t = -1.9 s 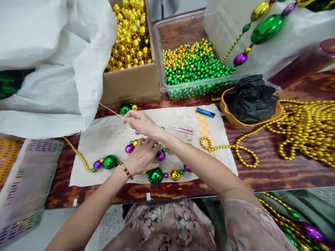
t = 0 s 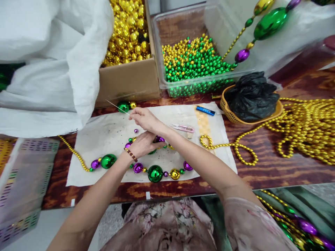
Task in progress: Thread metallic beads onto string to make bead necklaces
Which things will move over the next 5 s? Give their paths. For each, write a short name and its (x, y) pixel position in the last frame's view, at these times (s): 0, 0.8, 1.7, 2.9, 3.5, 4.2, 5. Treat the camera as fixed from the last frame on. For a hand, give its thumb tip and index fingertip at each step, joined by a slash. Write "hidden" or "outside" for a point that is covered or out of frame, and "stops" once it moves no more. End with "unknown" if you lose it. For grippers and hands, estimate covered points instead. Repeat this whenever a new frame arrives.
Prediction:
long beading needle: (118, 107) (117, 108) (115, 110) (108, 111) (108, 112) (108, 108) (57, 110)
multicolored bead necklace strand: (155, 174) (155, 173) (155, 174) (155, 174) (155, 175) (155, 175) (139, 194)
left hand: (163, 141)/(160, 140) (160, 136)/(157, 136) (165, 143)/(161, 143) (170, 154)/(168, 150) (161, 143)/(163, 144) (154, 141)/(162, 143) (93, 147)/(99, 140)
right hand: (131, 116)/(130, 119) (131, 116)/(130, 119) (130, 118)/(128, 121) (125, 119)/(124, 124) (124, 120)/(124, 124) (125, 116)/(125, 120) (82, 119)/(84, 124)

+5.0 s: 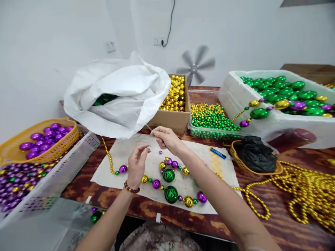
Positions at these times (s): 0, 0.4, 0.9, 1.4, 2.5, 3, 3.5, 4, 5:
long beading needle: (146, 125) (145, 134) (151, 134) (156, 132) (139, 121) (163, 52) (162, 111) (160, 114) (168, 130)
multicolored bead necklace strand: (171, 194) (163, 196) (164, 194) (161, 194) (144, 199) (147, 216) (168, 209) (168, 200) (171, 196)
left hand: (147, 150)/(149, 147) (143, 155)/(146, 151) (153, 152)/(154, 150) (144, 146)/(142, 147) (152, 151)/(158, 154) (163, 150)/(166, 151) (161, 161)/(164, 161) (154, 163)/(157, 166) (154, 164)/(155, 169)
right hand: (153, 132)/(153, 135) (147, 143)/(148, 144) (149, 145)/(153, 147) (152, 144)/(155, 146) (135, 123)/(138, 128) (172, 61)/(160, 67) (162, 111)/(164, 118) (168, 129)/(167, 131) (173, 147)/(174, 148)

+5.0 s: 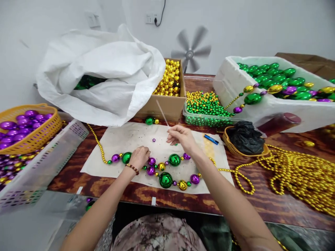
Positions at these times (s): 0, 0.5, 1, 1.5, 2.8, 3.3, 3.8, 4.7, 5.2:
long beading needle: (163, 115) (185, 147) (177, 137) (169, 126) (165, 135) (165, 123) (156, 136) (150, 138) (149, 136)
large round green bead: (150, 121) (150, 121) (150, 121) (150, 121) (148, 121) (149, 130) (143, 128) (132, 120) (140, 124)
left hand: (149, 152)/(149, 157) (149, 150)/(148, 155) (144, 144)/(143, 147) (141, 148)/(141, 151) (151, 125)/(149, 118) (147, 126)/(148, 125) (143, 126)/(142, 120) (127, 117)/(129, 114) (137, 124)/(138, 117)
right hand: (168, 132)/(169, 133) (173, 150)/(171, 152) (172, 147)/(170, 149) (173, 140)/(172, 143) (169, 143)/(167, 144) (169, 137)/(168, 139) (165, 147)/(163, 148) (160, 148)/(158, 150) (156, 144)/(154, 145)

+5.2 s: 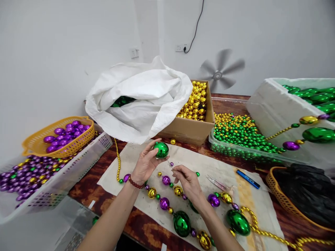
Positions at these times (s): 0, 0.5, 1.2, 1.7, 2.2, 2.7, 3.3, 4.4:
long beading needle: (169, 161) (174, 147) (179, 143) (172, 153) (170, 152) (173, 139) (194, 144) (204, 143)
large round green bead: (161, 149) (179, 158) (186, 155) (178, 161) (177, 160) (179, 156) (180, 161) (173, 168)
small purple bead: (172, 165) (172, 165) (171, 157) (161, 144) (163, 144) (176, 148) hidden hidden
left hand: (158, 149)/(160, 140) (169, 157)/(170, 153) (174, 158)/(173, 158) (161, 143)/(163, 142) (164, 143)/(165, 143) (177, 143)/(179, 145) (188, 153)/(188, 157) (183, 162)/(184, 166)
right hand: (175, 173)/(173, 173) (182, 169)/(181, 170) (187, 165)/(187, 167) (184, 170)/(183, 174) (183, 168)/(182, 170) (179, 165)/(181, 158) (195, 143)/(193, 144) (194, 151)/(192, 154)

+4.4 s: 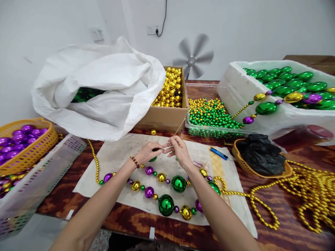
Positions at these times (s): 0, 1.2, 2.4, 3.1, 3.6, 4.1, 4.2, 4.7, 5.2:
long beading needle: (179, 128) (171, 136) (159, 145) (157, 131) (157, 130) (154, 134) (153, 140) (152, 143) (151, 142)
medium gold bead: (153, 132) (151, 130) (150, 128) (163, 140) (163, 137) (161, 144) (160, 147) stops
left hand: (163, 150)/(164, 154) (156, 130)/(152, 131) (149, 126)/(151, 122) (159, 145)/(160, 147) (177, 160)/(182, 162) (147, 133)/(148, 131) (144, 132)/(144, 130) (142, 131)/(143, 130) (141, 129)/(144, 131)
right hand: (171, 138)/(170, 141) (172, 151)/(172, 152) (167, 159)/(164, 159) (166, 147)/(165, 147) (166, 144)/(165, 145) (166, 150)/(164, 152) (165, 153)/(163, 154) stops

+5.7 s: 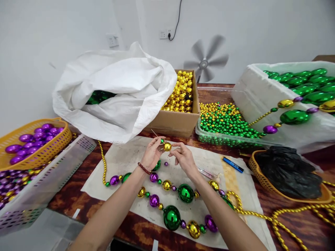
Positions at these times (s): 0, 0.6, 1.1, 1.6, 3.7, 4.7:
long beading needle: (157, 135) (181, 134) (192, 129) (197, 126) (127, 155) (89, 163)
multicolored bead necklace strand: (172, 218) (172, 217) (173, 217) (171, 217) (131, 183) (161, 223)
large round green bead: (157, 165) (157, 165) (157, 165) (144, 165) (136, 172) (136, 172)
medium gold bead: (167, 146) (171, 152) (158, 155) (143, 159) (119, 165) (119, 165)
small green bead: (162, 141) hidden hidden hidden (102, 164) (102, 164)
left hand: (162, 138)/(163, 138) (177, 142)/(177, 146) (174, 145)/(172, 149) (153, 153)/(152, 157) (110, 130)/(108, 127) (99, 191)/(105, 194)
right hand: (171, 152)/(171, 148) (178, 137)/(177, 139) (180, 134)/(180, 137) (187, 130)/(187, 135) (130, 155)/(134, 159) (106, 159)/(107, 164)

